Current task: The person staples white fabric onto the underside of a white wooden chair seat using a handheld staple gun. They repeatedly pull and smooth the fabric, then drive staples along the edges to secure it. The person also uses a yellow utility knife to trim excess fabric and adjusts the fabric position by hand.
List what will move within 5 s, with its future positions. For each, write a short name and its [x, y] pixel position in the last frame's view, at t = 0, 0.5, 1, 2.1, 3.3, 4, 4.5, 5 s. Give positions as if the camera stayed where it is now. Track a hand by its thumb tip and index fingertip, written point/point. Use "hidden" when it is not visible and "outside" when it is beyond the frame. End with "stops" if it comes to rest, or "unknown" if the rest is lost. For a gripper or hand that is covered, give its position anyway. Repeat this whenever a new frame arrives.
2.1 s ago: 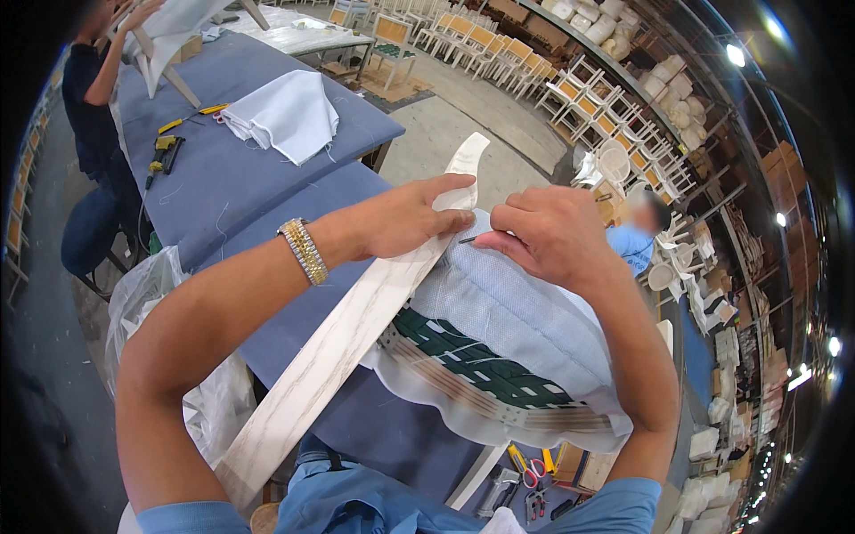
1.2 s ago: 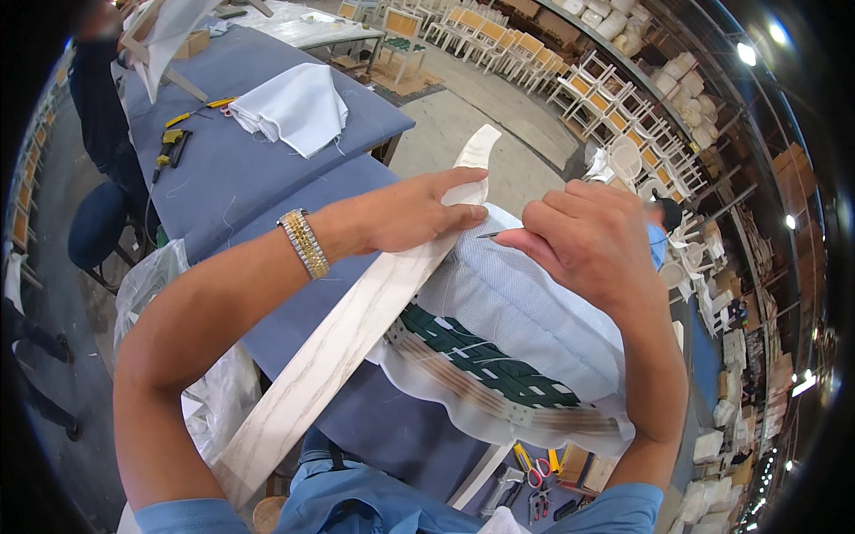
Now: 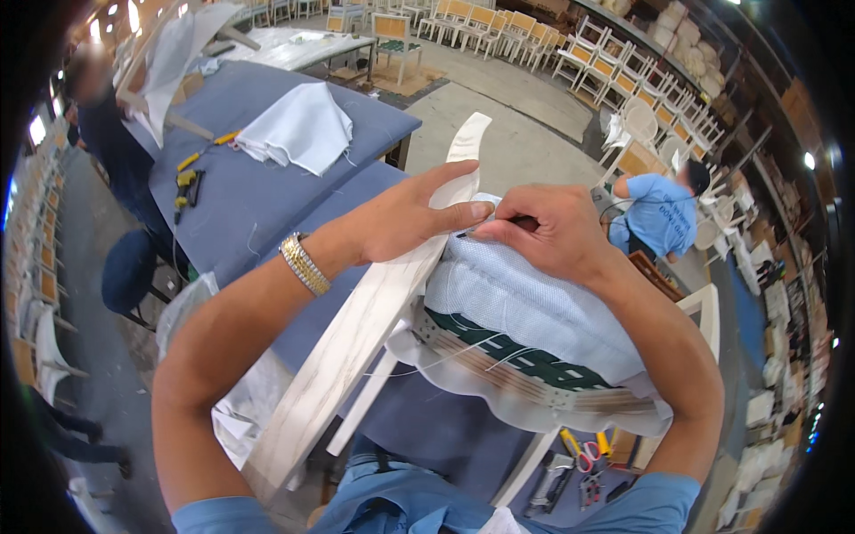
white wooden armchair with fabric seat: [514, 331] [524, 336] [528, 338] [561, 344] [547, 323] [537, 348] stops
thin metal tucking tool: [468, 234] [522, 195] [515, 191] [732, 234] hidden hidden hidden [590, 475]
left hand: [481, 210]/[472, 168] [461, 206]/[470, 170] [460, 200]/[469, 169] [473, 234]/[465, 166] [434, 181]/[436, 144] [313, 392]/[314, 390] [351, 426]/[350, 434] [349, 422]/[346, 429]
right hand: [481, 236]/[504, 223] [484, 232]/[517, 216] [477, 235]/[508, 214] [721, 234]/[731, 237] [680, 515]/[692, 494] outside/[670, 523] outside/[669, 523] outside/[669, 521]

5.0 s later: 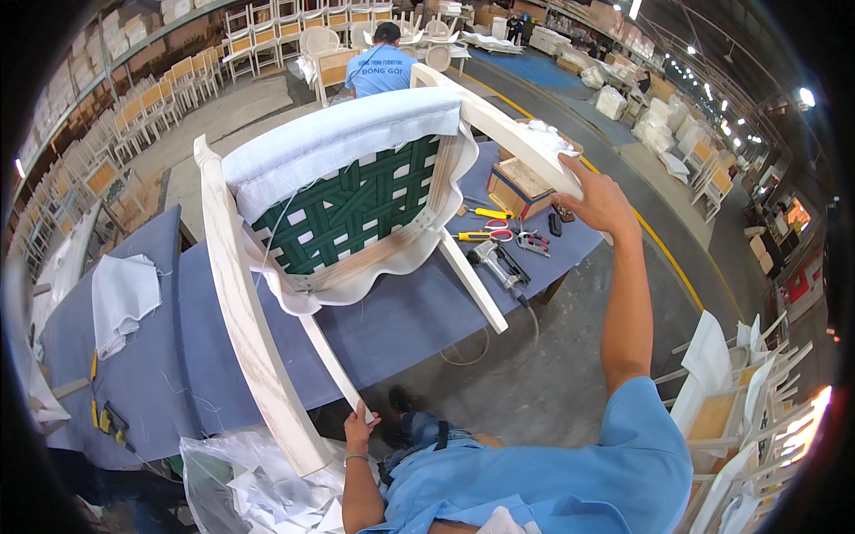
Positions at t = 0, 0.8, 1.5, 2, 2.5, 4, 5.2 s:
white wooden armchair with fabric seat: [354, 200] [351, 207] [343, 199] [373, 181] [385, 187] [325, 192] [365, 193]
left hand: [361, 402]/[370, 410] [363, 401]/[372, 407] [345, 400]/[350, 417] [336, 395]/[342, 403] [289, 325]/[296, 321] [237, 391]/[243, 394] [287, 371]/[247, 346]
right hand: [558, 198]/[563, 156] [564, 198]/[567, 158] [588, 199]/[583, 168] [586, 208]/[588, 205] [595, 217]/[598, 215] [537, 238]/[536, 239] [473, 167]/[435, 185]

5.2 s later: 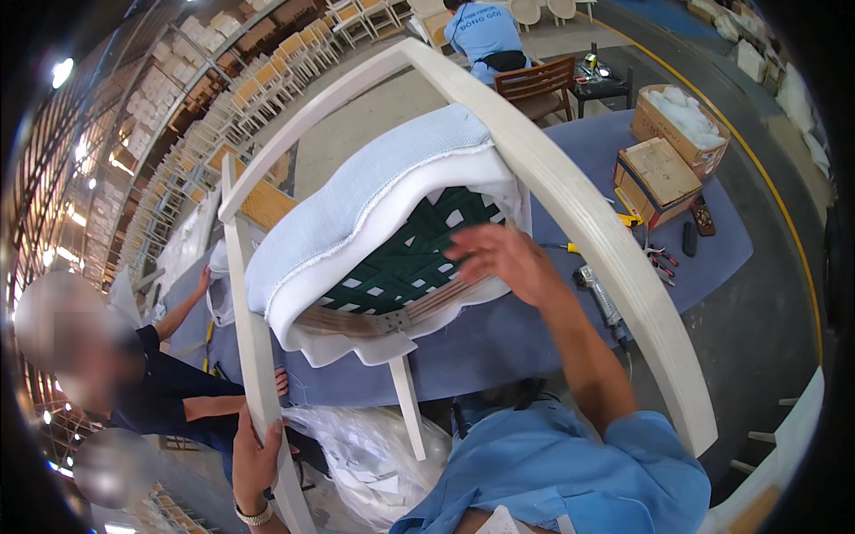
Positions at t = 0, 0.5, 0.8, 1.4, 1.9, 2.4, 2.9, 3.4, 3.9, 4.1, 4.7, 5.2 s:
white wooden armchair with fabric seat: [394, 240] [395, 234] [401, 236] [408, 226] [411, 227] [404, 235] [395, 248] [395, 242] [398, 241] [402, 243] [392, 239] [395, 239]
silver pneumatic staple gun: [601, 300] [601, 300] [601, 300] [601, 300] [611, 286] [602, 271] [528, 278] [506, 214] stops
left hand: [278, 427]/[261, 400] [312, 218]/[302, 152] [418, 102]/[419, 120] [463, 159]/[441, 111] [471, 167]/[430, 105] [470, 168]/[428, 102] [475, 167]/[430, 104] [456, 169]/[432, 104] [447, 170]/[434, 103] [448, 174]/[436, 105] [389, 109]/[400, 88] [446, 123]/[443, 124]
right hand: [510, 221]/[461, 242] [459, 157]/[439, 186] [461, 173]/[439, 198] [463, 173]/[459, 153] [577, 283]/[587, 270] [593, 294]/[603, 273] [507, 298]/[523, 269] [484, 253]/[504, 203] [487, 259]/[497, 211] [489, 251]/[500, 207] [490, 242]/[497, 226] [487, 247]/[503, 207]

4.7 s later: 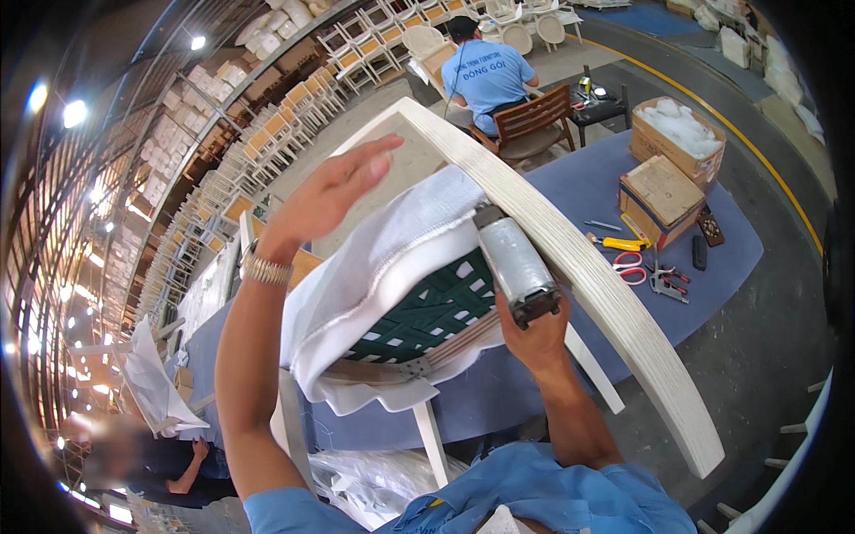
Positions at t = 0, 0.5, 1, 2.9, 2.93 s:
silver pneumatic staple gun: [516, 264] [510, 267] [513, 266] [479, 295] [483, 299]
left hand: [393, 175]/[402, 149] [449, 178]/[447, 176] [463, 224]/[438, 159] [440, 254]/[437, 169] [440, 259]/[440, 175]
right hand: [500, 289]/[505, 273] [498, 294]/[509, 255] [496, 294]/[509, 251] [484, 333]/[489, 272] [483, 331]/[490, 271]

